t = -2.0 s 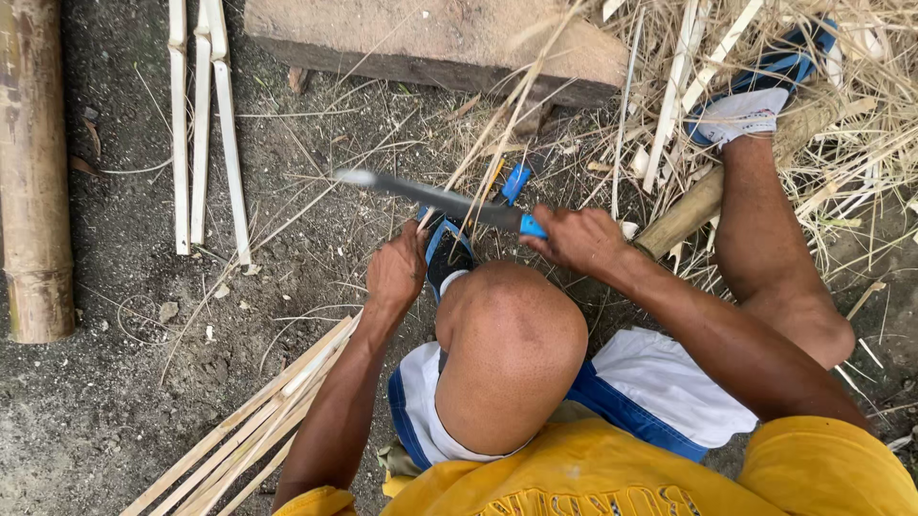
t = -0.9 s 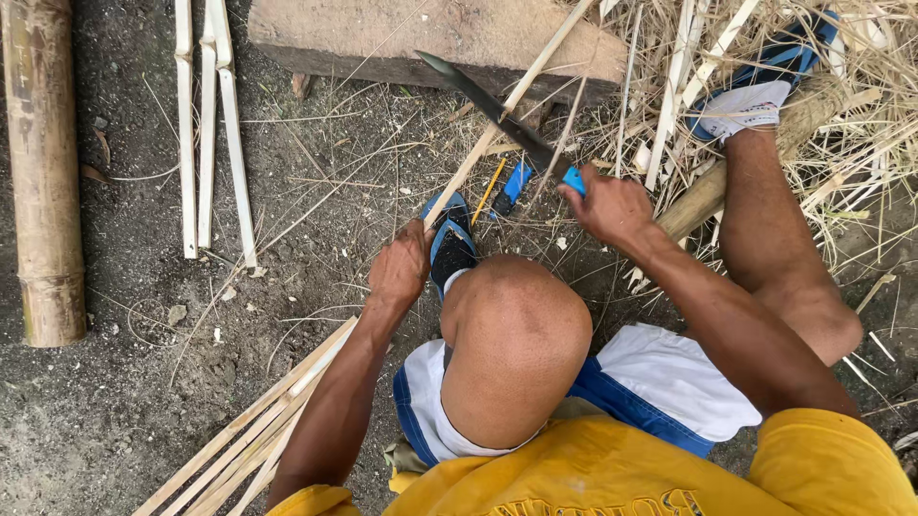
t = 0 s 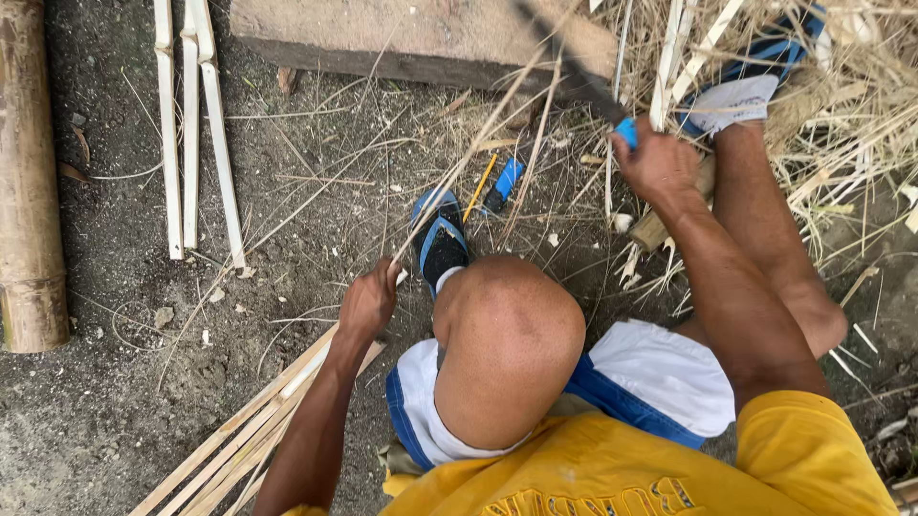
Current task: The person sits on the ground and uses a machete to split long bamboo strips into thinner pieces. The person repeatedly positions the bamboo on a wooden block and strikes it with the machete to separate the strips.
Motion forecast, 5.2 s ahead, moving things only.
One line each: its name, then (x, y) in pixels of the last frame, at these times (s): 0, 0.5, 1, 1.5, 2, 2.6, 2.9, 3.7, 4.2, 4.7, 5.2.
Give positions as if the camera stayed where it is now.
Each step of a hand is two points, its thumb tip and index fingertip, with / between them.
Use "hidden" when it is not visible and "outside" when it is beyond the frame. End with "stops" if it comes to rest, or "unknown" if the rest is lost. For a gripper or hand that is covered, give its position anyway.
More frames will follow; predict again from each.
machete with blue handle: (577, 72) (604, 65) (692, 47) (618, 60) (500, 159) (504, 140) (606, 65) (550, 68) (502, 112) (471, 184) (488, 140)
thin bamboo strip: (412, 236) (474, 169) (425, 238) (431, 244) (436, 234) (429, 237) (426, 240) (422, 223) (425, 211) (437, 199) (412, 214)
left hand: (404, 257)/(397, 266) (481, 154)/(488, 171) (424, 236)/(430, 263) (427, 243)/(431, 269) (429, 230)/(431, 257) (424, 232)/(432, 257) (425, 242)/(422, 258) (419, 230)/(410, 235) (425, 220)/(417, 201) (434, 211)/(428, 206) (407, 221)/(409, 219)
right hand: (611, 140)/(642, 138) (628, 134)/(648, 141) (686, 93)/(689, 108) (642, 122)/(656, 129) (577, 190)/(596, 166) (585, 165)/(609, 154) (624, 142)/(644, 147) (590, 144)/(614, 140) (556, 178)/(581, 177) (544, 218)/(564, 200) (550, 192)/(576, 184)

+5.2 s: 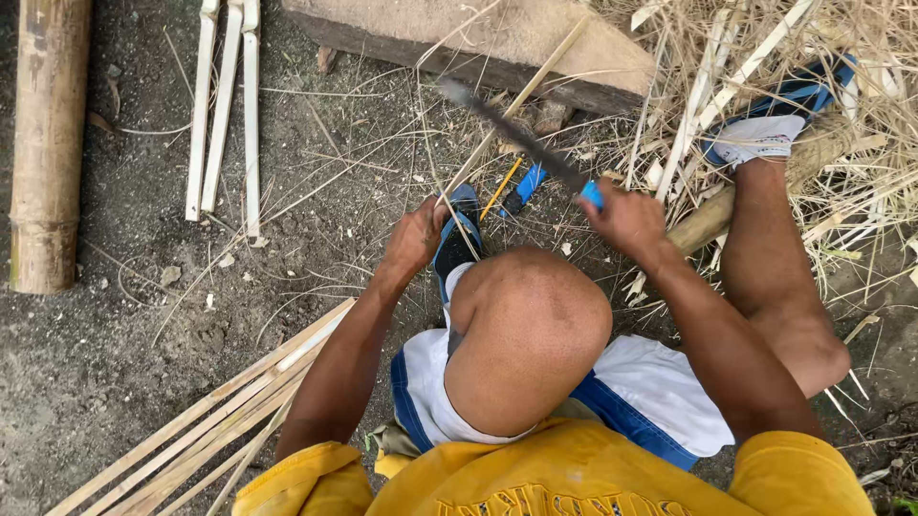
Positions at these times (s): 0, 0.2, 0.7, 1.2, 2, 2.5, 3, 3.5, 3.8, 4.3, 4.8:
machete with blue handle: (528, 143) (650, 71) (493, 127) (489, 120) (492, 119) (591, 103) (635, 101) (633, 71) (580, 71) (642, 80) (641, 106)
thin bamboo strip: (442, 204) (368, 287) (190, 474) (207, 476) (207, 476) (207, 476) hidden hidden hidden hidden hidden
bunch of thin bamboo shavings: hidden hidden hidden (496, 196) (373, 232) (485, 147) (473, 10) (548, 66) (526, 76) (487, 69) hidden
left hand: (436, 209)/(438, 208) (413, 244)/(407, 236) (372, 329)/(364, 314) (494, 191)/(493, 179) (364, 236)/(359, 234) (490, 188)/(459, 143) (472, 37)/(475, 40) (526, 90)/(516, 87) (511, 94)/(500, 100) (598, 121)/(594, 80) outside
right hand: (580, 202)/(606, 199) (655, 142)/(665, 154) (528, 202)/(543, 205) (525, 203)/(541, 213) (530, 205)/(544, 221) (593, 213)/(592, 232) (612, 215)/(612, 221) (633, 168)/(644, 151) (609, 143)/(613, 153) (625, 180)/(624, 186) (624, 193)/(623, 203)

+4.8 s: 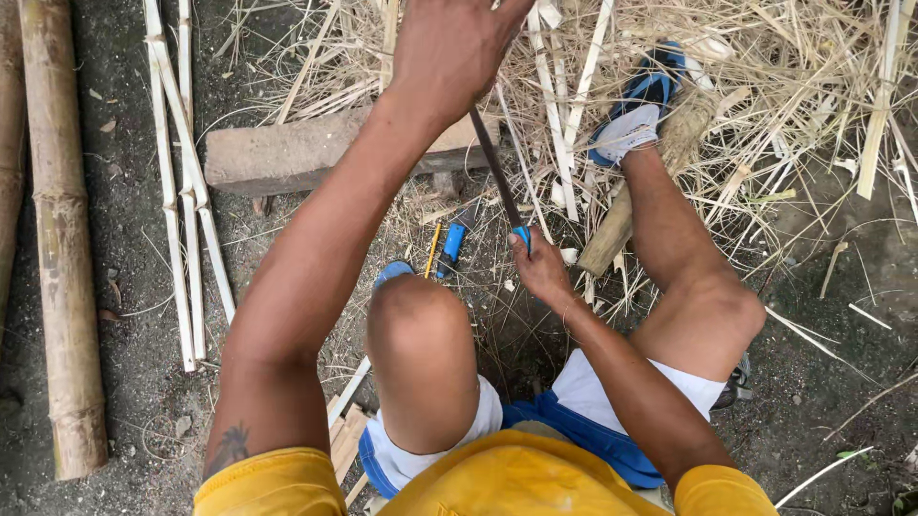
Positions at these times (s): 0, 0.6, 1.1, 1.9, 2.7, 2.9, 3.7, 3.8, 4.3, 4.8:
machete with blue handle: (495, 165) (344, 202) (324, 251) (444, 150) (459, 154) (411, 258) (455, 153) (458, 159) (509, 114) (414, 208)
long pale bamboo strip with nodes: (192, 165) (192, 165) (118, 258) (349, 183) (354, 184) (352, 177) (356, 183) (354, 191) (325, 216) (343, 204)
left hand: (482, 36)/(501, 1) (322, 268)/(303, 254) (280, 328)/(268, 324) (413, 251)/(422, 256) (407, 292)/(416, 308) (409, 289)/(418, 305) (404, 313)/(411, 326) (408, 295)/(418, 307) (399, 313)/(404, 330) (417, 274)/(428, 289)
right hand: (510, 237)/(520, 244) (399, 261)/(412, 257) (375, 286)/(390, 280) (489, 235)/(501, 212) (503, 201)/(531, 193) (489, 251)/(508, 236) (503, 187)/(530, 182) (500, 199)/(526, 196) (535, 173)/(562, 176) (477, 239)/(499, 225)

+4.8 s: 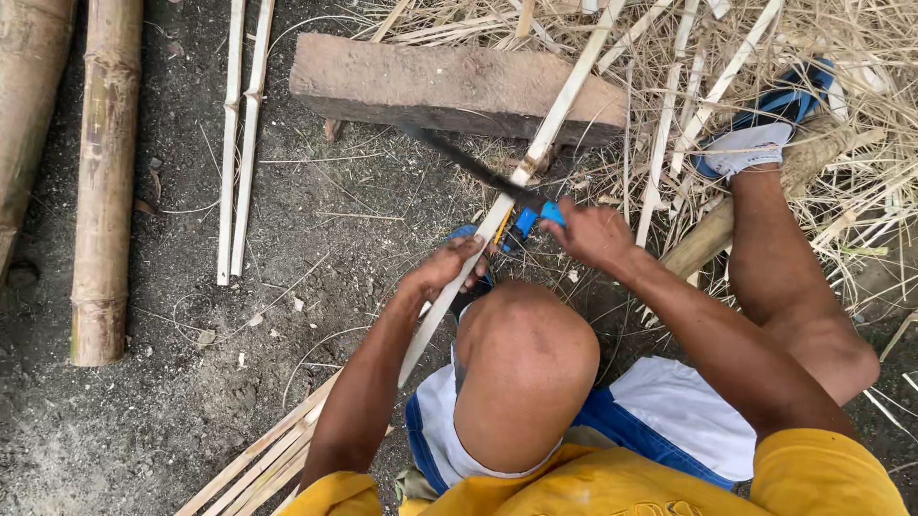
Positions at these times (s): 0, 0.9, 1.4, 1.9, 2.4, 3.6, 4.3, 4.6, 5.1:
machete with blue handle: (488, 175) (514, 164) (580, 91) (534, 111) (453, 207) (449, 240) (564, 86) (531, 119) (458, 219)
long pale bamboo strip with nodes: (524, 172) (508, 204) (489, 228) (504, 204) (499, 211) (473, 237) (470, 234) (455, 255) (444, 270)
left hand: (479, 246)/(487, 264) (451, 276)/(454, 298) (423, 288)/(438, 309) (464, 256)/(465, 272) (455, 284)/(460, 295) (444, 281)/(443, 276) (487, 230)/(472, 223) (439, 267)/(433, 258) (426, 292)/(417, 280)
right hand: (551, 221)/(575, 210) (568, 217)/(595, 207) (613, 148)/(642, 152) (565, 187)/(589, 174) (534, 222)/(554, 199) (543, 240)/(565, 227) (585, 162)/(604, 174) (562, 170)/(591, 169) (553, 211)/(578, 200)

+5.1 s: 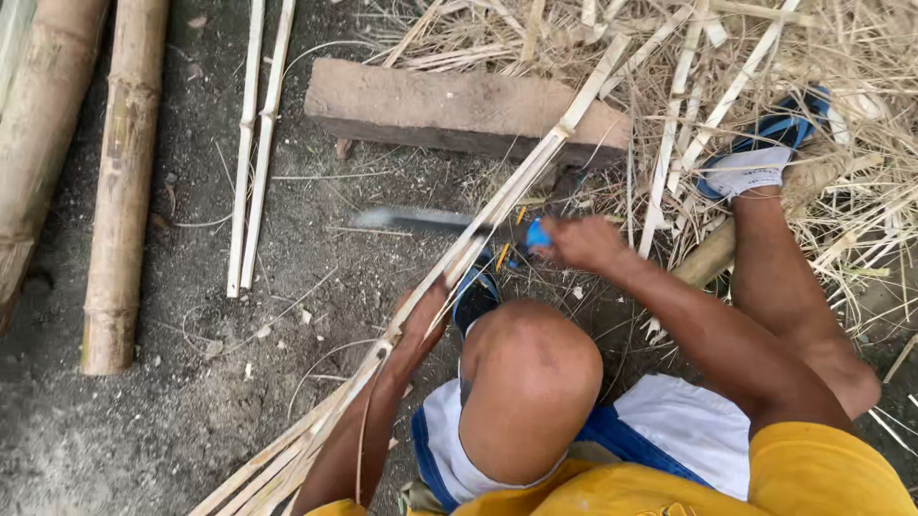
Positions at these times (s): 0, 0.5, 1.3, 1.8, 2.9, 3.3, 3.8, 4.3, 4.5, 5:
machete with blue handle: (459, 225) (579, 120) (662, 90) (568, 118) (522, 138) (573, 149) (597, 151) (485, 217) (471, 233) (522, 158)
long pale bamboo strip with nodes: (445, 275) (431, 316) (393, 316) (495, 227) (495, 227) (495, 227) (492, 214) (503, 207) (493, 215) (459, 251)
narrow bamboo offcut: hidden hidden hidden (486, 170) (457, 132) (542, 47) stops
left hand: (426, 298)/(417, 285) (428, 318)/(421, 302) (403, 312)/(402, 323) (412, 277)/(387, 255) (444, 168)/(444, 170) (489, 63)/(521, 14) (488, 231)/(478, 227) (486, 242)/(478, 240) (476, 246)/(469, 248) (449, 277)/(439, 279)
right hand: (553, 217)/(577, 207) (610, 175)/(637, 172) (654, 166)/(671, 180) (576, 194)/(588, 209) (553, 194)/(559, 221) (587, 239)/(583, 263) (618, 239)/(631, 236) (546, 250)/(572, 238) (544, 246)/(569, 237) (558, 220)/(585, 212)

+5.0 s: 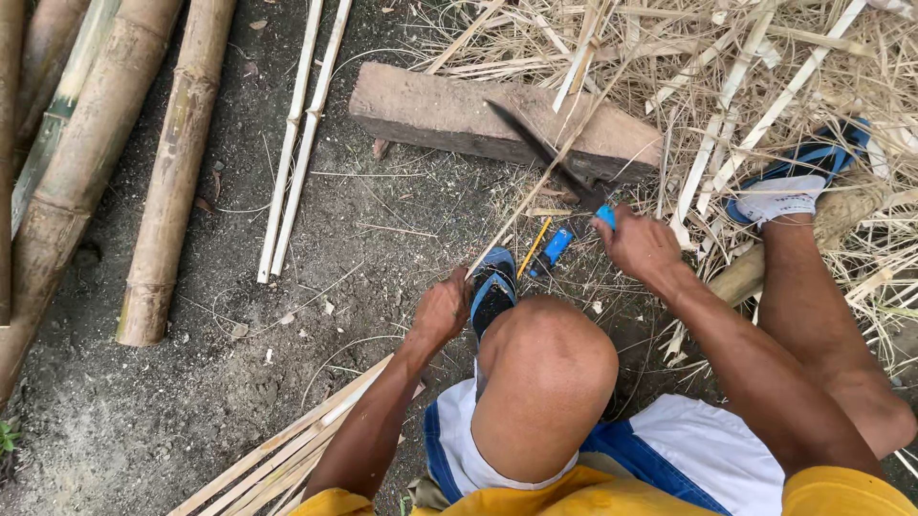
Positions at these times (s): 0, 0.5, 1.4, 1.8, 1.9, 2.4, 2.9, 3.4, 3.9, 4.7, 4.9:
machete with blue handle: (556, 168) (516, 228) (588, 143) (664, 111) (615, 144) (510, 202) (523, 207) (504, 211) (510, 229) (607, 144) (625, 163)
long pale bamboo strip with nodes: (485, 254) (477, 261) (476, 270) (446, 287) (444, 292) (479, 254) (468, 266) (495, 245) (470, 266) (372, 285) (313, 135)
left hand: (474, 278)/(464, 280) (461, 283)/(456, 280) (474, 276)/(471, 286) (435, 304)/(432, 312) (437, 301)/(434, 311) (478, 260)/(470, 260) (451, 291)/(443, 286) (491, 256)/(486, 265) (458, 279)/(457, 286) (448, 214)/(458, 207) (381, 129)/(389, 123)
right hand: (588, 231)/(615, 226) (584, 263)/(608, 252) (609, 212)/(637, 214) (680, 174)/(706, 184) (662, 194)/(692, 194) (557, 261)/(582, 254) (606, 225)/(632, 216) (552, 263)/(575, 257) (594, 232)/(621, 228) (633, 208)/(651, 217) (659, 212)/(663, 234)

